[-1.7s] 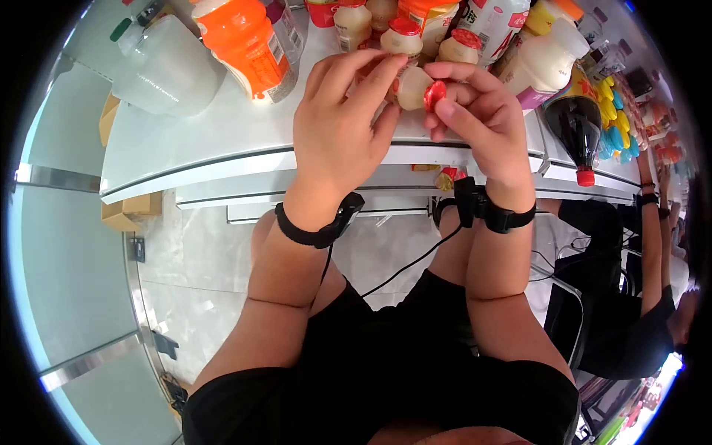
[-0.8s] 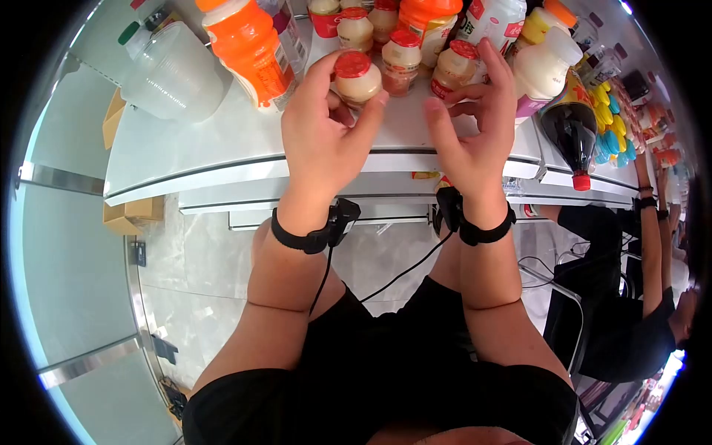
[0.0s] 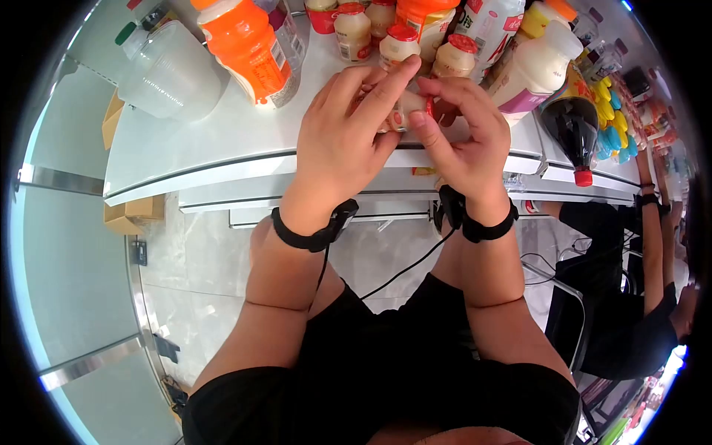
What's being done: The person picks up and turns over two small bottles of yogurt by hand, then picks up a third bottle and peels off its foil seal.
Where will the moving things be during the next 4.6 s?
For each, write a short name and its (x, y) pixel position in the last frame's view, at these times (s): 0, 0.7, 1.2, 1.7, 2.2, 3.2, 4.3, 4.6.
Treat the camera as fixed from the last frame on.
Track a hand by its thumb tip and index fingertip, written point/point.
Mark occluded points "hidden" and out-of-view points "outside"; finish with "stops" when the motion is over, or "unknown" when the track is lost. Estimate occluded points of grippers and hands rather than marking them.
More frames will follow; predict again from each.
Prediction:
small yogurt bottle with red foil cap: (400, 110) (399, 107) (404, 106) (392, 95) (397, 102) stops
left hand: (390, 123)/(418, 65) (392, 115)/(410, 90) (416, 124)/(397, 73) (396, 111)/(404, 80) (400, 120)/(413, 97) (403, 120)/(411, 93) stops
right hand: (408, 113)/(422, 83) (435, 93)/(431, 73) (442, 89)/(445, 68) (423, 106)/(419, 69) (429, 106)/(425, 77) (432, 102)/(419, 79) (431, 96)/(430, 85) (432, 94)/(437, 86)

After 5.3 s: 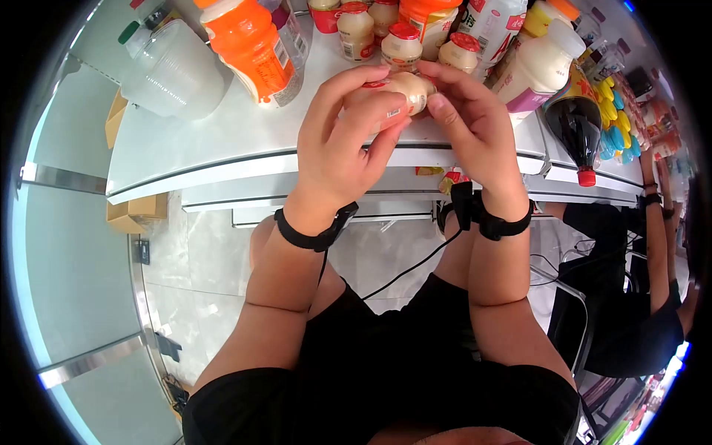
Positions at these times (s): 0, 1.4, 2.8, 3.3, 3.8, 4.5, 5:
small yogurt bottle with red foil cap: (394, 96) (413, 109) (386, 106) (383, 106) (375, 110) (380, 113) (388, 115)
left hand: (405, 117)/(395, 91) (398, 122)/(408, 93) (371, 117)/(381, 80) (369, 115)/(377, 79) (363, 117)/(376, 87) (364, 116)/(376, 87) (370, 119)/(383, 92)
right hand: (424, 99)/(417, 68) (433, 125)/(450, 104) (408, 130)/(425, 108) (406, 128)/(424, 109) (408, 135)/(418, 114) (405, 142)/(426, 119) (414, 144)/(431, 122)

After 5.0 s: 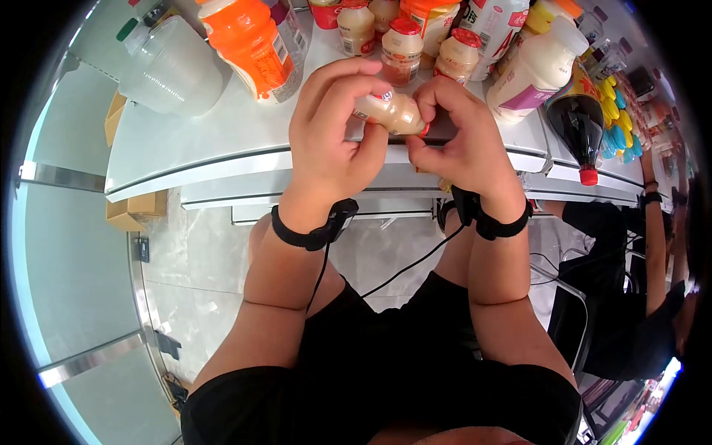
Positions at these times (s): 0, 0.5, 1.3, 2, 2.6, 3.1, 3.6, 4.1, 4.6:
small yogurt bottle with red foil cap: (388, 111) (389, 111) (393, 108) (386, 101) (382, 99) (369, 103) (374, 96) (380, 102) (375, 104)
left hand: (370, 115)/(384, 87) (371, 116)/(386, 87) (367, 115)/(386, 89) (362, 111)/(371, 90) (366, 117)/(359, 97) (355, 120)/(342, 102) (352, 115)/(350, 97) (356, 121)/(353, 104) (355, 120)/(354, 90)
right hand: (415, 141)/(433, 118) (419, 138)/(435, 115) (425, 134)/(436, 112) (422, 132)/(423, 75) (580, 235)/(639, 194) (578, 288)/(610, 271) (578, 182)/(594, 172) (410, 124)/(419, 87) (405, 140)/(425, 111)

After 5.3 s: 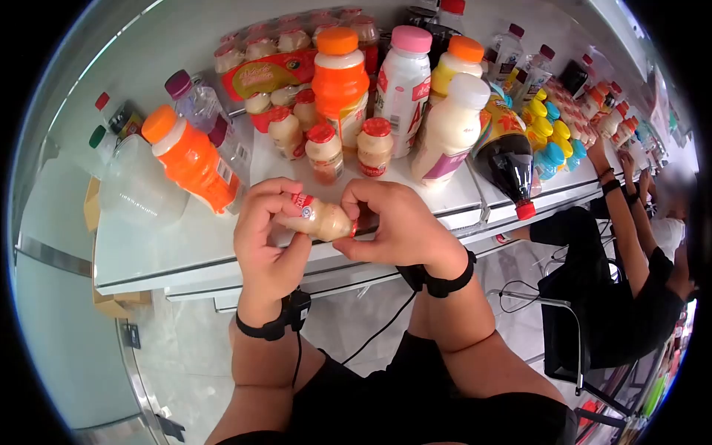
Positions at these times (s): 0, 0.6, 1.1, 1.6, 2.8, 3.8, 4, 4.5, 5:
small yogurt bottle with red foil cap: (315, 217) (317, 211) (324, 212) (318, 208) (313, 211) (307, 205) (306, 203) (312, 207) (314, 209)
left hand: (298, 229)/(295, 210) (299, 220)/(302, 209) (301, 219)/(307, 207) (298, 218)/(302, 206) (300, 222)/(295, 200) (295, 218)/(287, 192) (293, 218)/(284, 189) (298, 220)/(291, 192) (300, 220)/(293, 193)
right hand: (340, 248)/(360, 218) (338, 238)/(357, 209) (337, 246)/(360, 207) (337, 233)/(356, 200) (336, 239)/(358, 213) (338, 223)/(348, 203) (336, 224)/(343, 195) (341, 232)/(354, 209) (344, 232)/(354, 213)

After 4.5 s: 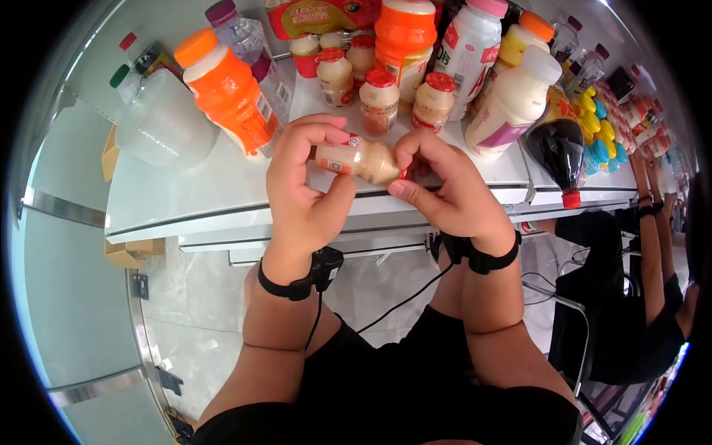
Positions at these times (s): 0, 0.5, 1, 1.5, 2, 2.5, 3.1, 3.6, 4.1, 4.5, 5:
small yogurt bottle with red foil cap: (359, 158) (360, 161) (358, 157) (360, 159) (361, 157) (358, 156) (364, 154) (371, 156) (365, 135) (340, 121) (338, 99)
left hand: (340, 171)/(338, 139) (342, 172)/(339, 140) (339, 169)/(334, 136) (341, 170)/(341, 129) (346, 168)/(346, 122) (343, 167)/(343, 123) (347, 169)/(344, 120) (364, 177)/(361, 120) (376, 157)/(350, 114) (353, 145)/(321, 93) (368, 147)/(352, 118)
right hand: (388, 189)/(405, 166) (390, 190)/(405, 170) (387, 180)/(399, 149) (389, 193)/(403, 167) (395, 187)/(403, 171) (390, 186)/(402, 171) (394, 183)/(403, 153) (402, 185)/(411, 173) (413, 178)/(407, 113) (409, 170)/(405, 162) (397, 167)/(426, 184)

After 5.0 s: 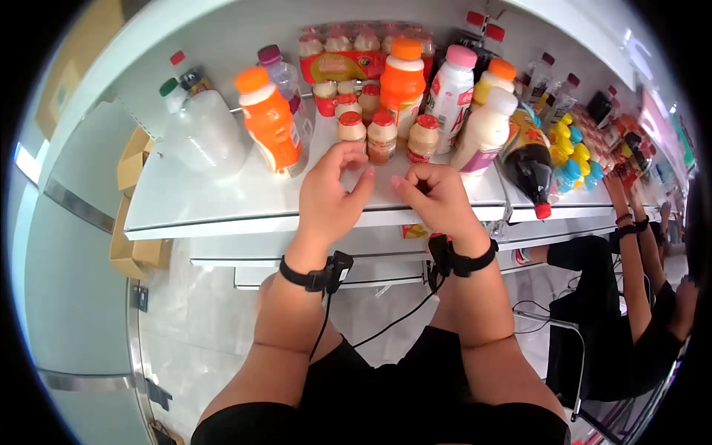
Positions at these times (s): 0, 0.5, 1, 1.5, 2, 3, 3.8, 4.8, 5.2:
left hand: (372, 172)/(360, 148) (361, 160)/(354, 145) (353, 154)/(350, 147) (348, 150)/(349, 148) (349, 153)/(350, 151) (341, 151)/(342, 147) (358, 183)/(355, 171) (374, 179)/(389, 133) (377, 183)/(389, 136)
right hand: (394, 188)/(418, 202) (402, 163)/(415, 180) (404, 165)/(412, 173) (387, 173)/(402, 179) (387, 177)/(400, 181) (391, 180)/(400, 183) (389, 179)/(404, 190) (402, 167)/(428, 123) (411, 165)/(433, 138)

